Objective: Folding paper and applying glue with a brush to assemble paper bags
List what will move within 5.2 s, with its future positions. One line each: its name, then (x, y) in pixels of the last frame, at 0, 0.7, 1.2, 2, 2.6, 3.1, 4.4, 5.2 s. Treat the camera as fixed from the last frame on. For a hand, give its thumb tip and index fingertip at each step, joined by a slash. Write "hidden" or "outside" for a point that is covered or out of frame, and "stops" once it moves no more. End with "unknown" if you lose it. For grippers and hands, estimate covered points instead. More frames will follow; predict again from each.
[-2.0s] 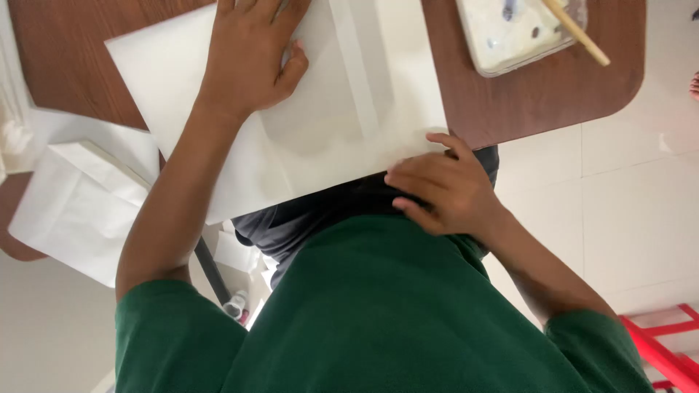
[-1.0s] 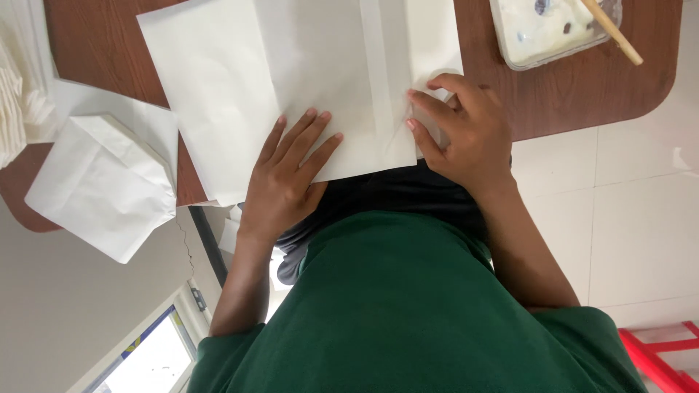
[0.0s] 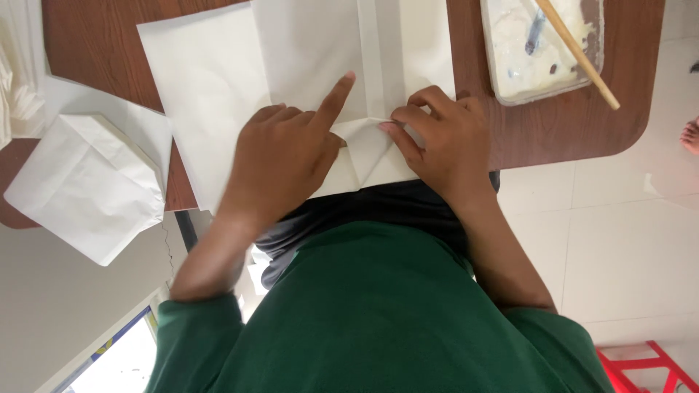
white paper bag with diamond-folded end: (341, 93) (332, 84) (327, 77) (329, 78) stops
left hand: (336, 137)/(348, 80) (325, 84)/(316, 91) (320, 67)/(316, 70) (328, 65)/(325, 62) (323, 94)/(330, 62) (322, 84)/(331, 65) (319, 104)/(304, 100) (305, 109)/(292, 104)
right hand: (383, 117)/(397, 118) (362, 93)/(379, 100) (340, 70)/(355, 81) (348, 70)/(340, 69) (356, 62)/(348, 62) (360, 74)/(346, 57) (361, 91)/(359, 73) (370, 97)/(372, 95)

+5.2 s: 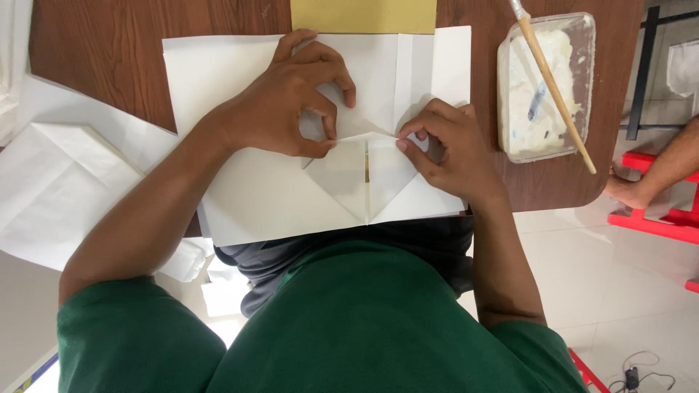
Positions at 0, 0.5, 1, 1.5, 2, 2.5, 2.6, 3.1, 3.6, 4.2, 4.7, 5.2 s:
white paper bag with diamond-folded end: (366, 126) (366, 124) (366, 126) (366, 126) (365, 124) (365, 124) (365, 123) (368, 127) (367, 128) (377, 117) stops
wooden-handled glue brush: (548, 79) (548, 79) (548, 79) (548, 79) (548, 79) (548, 79) (548, 79) (548, 79) (548, 79) (549, 76) (667, 138) (629, 122)
clear plastic glue tub: (545, 87) (545, 87) (545, 87) (545, 87) (545, 87) (545, 87) (545, 87) (545, 87) (545, 87) (545, 87) (545, 87) (537, 107)
left hand: (335, 148)/(325, 143) (335, 136)/(329, 138) (353, 153)/(337, 139) (352, 152)/(336, 142) (336, 143)/(340, 127) (334, 148)/(338, 131) (333, 149)/(338, 132) (350, 118)/(368, 103) (351, 116)/(363, 109) (398, 126)/(396, 129) (299, 267)/(308, 271) (444, 224)/(447, 217)
right hand: (398, 143)/(400, 141) (405, 146)/(397, 150) (395, 141)/(406, 140) (357, 139)/(399, 128) (392, 137)/(405, 126) (400, 142)/(400, 134) (402, 148)/(400, 135) (389, 132)/(401, 120) (414, 135)/(404, 118) (541, 89)/(556, 65) (683, 124)/(667, 105) (599, 128)/(627, 108)

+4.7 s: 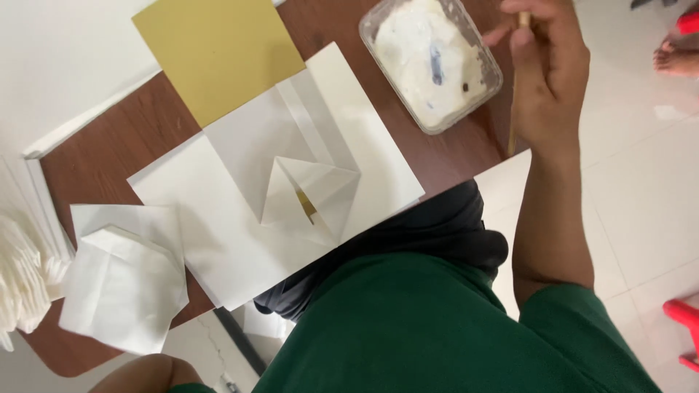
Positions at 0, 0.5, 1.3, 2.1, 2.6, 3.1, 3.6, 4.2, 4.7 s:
wooden-handled glue brush: (521, 44) (516, 35) (663, 125) (620, 218) (620, 182) (608, 199) (608, 178) (609, 114) (627, 131)
clear plastic glue tub: (430, 61) (432, 66) (468, 114) (454, 121) (459, 119) (462, 117) (462, 116) (460, 101) (422, 60)
left hand: (191, 320)/(197, 322) (368, 222)/(365, 215) (473, 172)/(431, 98) (474, 195)/(418, 115) (477, 193)/(419, 115) (480, 192)/(420, 115) (479, 193)/(421, 114) (483, 178)/(410, 107) (478, 132)/(384, 64)
right hand: (522, 24)/(507, 11) (496, 55)/(501, 24) outside/(677, 124) (572, 181)/(541, 183) (592, 174)/(549, 171) (559, 172)/(525, 171) (589, 171)/(545, 173) (617, 110)/(574, 129) (658, 128)/(638, 139)

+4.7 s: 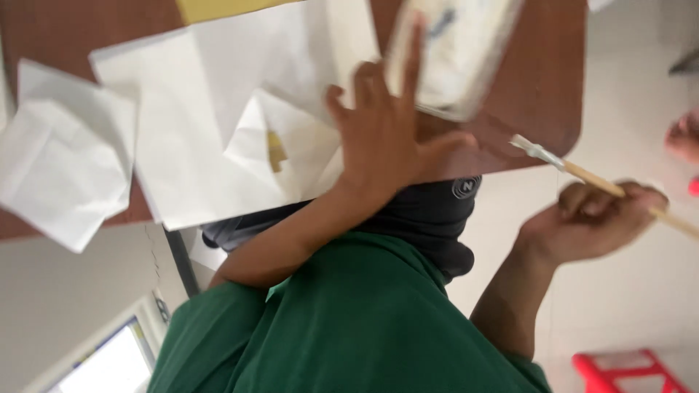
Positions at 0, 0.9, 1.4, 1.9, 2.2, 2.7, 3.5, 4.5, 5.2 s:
white paper bag with diamond-folded end: (273, 98) (283, 103) (292, 110) stops
wooden-handled glue brush: (617, 191) (386, 48) (340, 106) (294, 167) (302, 163) (336, 115) (324, 78) (326, 117) (332, 124)
clear plastic glue tub: (453, 44) (462, 26) stops
left hand: (480, 141)/(412, 31) (277, 93)/(262, 89) (284, 91)/(265, 89) (281, 89)/(263, 89) (280, 86)/(260, 86) (279, 85)/(261, 86) (281, 84)/(262, 88) (277, 76)/(271, 90) (276, 76)/(270, 87)
right hand: (646, 199)/(623, 202) (379, 38)/(381, 46) (304, 97)/(335, 110) (258, 167)/(289, 148) (264, 166)/(284, 148) (285, 109)/(324, 121) (289, 85)/(310, 96) (279, 110)/(305, 113) (281, 124)/(320, 133)

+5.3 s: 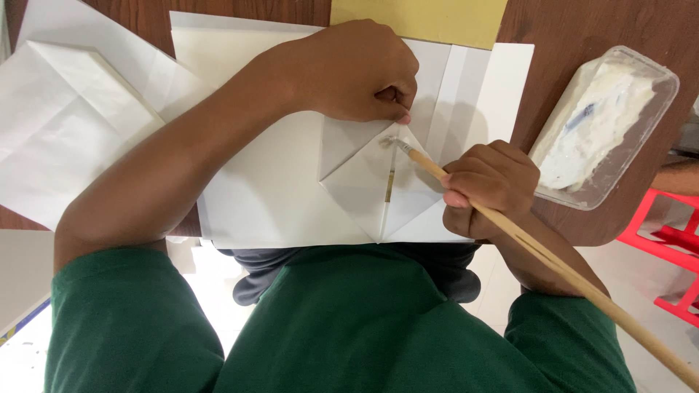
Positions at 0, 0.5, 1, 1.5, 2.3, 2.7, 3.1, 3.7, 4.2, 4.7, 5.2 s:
wooden-handled glue brush: (502, 222) (502, 235) (553, 144) (557, 178) (541, 209) (549, 122) (541, 156) (517, 195) (488, 249) (495, 254) (506, 239)
left hand: (406, 115)/(388, 120) (405, 118)/(386, 121) (400, 116)/(378, 115) (402, 116)/(388, 117) (402, 117)/(378, 116) (402, 115)/(381, 118) (402, 114)/(381, 117) (400, 115)/(379, 117) (402, 114)/(374, 113) (400, 115)/(374, 113) (401, 115)/(379, 117)
right hand: (450, 197)/(457, 194) (466, 219)/(461, 197) (531, 166)/(529, 148) (521, 169)/(494, 157) (496, 192)/(483, 183) (497, 125)/(484, 134) (484, 157)/(465, 164) (456, 169)/(453, 178) (441, 229)/(453, 207) (432, 239)/(432, 212) (440, 221)/(438, 201)

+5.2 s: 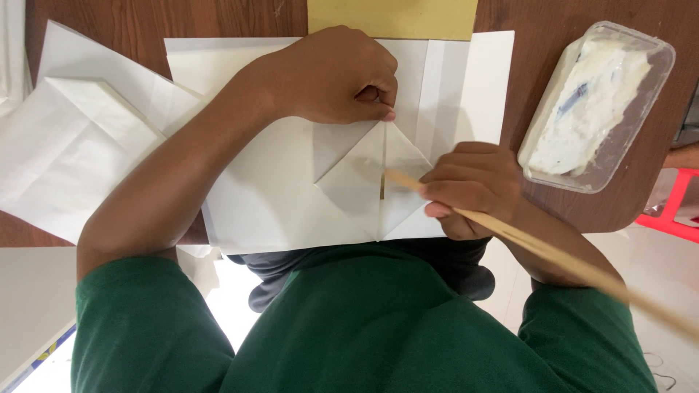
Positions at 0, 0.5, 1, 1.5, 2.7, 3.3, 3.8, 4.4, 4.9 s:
wooden-handled glue brush: (486, 222) (508, 199) (556, 159) (509, 168) (544, 120) (569, 103) (585, 100) stops
finished white paper bag: (72, 153) (72, 153) (72, 153) (72, 153) hidden hidden (137, 120) stops
left hand: (388, 113)/(367, 116) (386, 111)/(362, 116) (442, 89)/(438, 70) (469, 145)/(471, 168) (571, 153)/(562, 91) unknown
right hand: (426, 210)/(425, 191) (462, 186)/(456, 179) (554, 165)/(518, 138) (544, 190)/(539, 165) (676, 147)/(684, 150) outside (481, 188)/(479, 182) (423, 157)/(429, 151) (428, 155)/(424, 152)

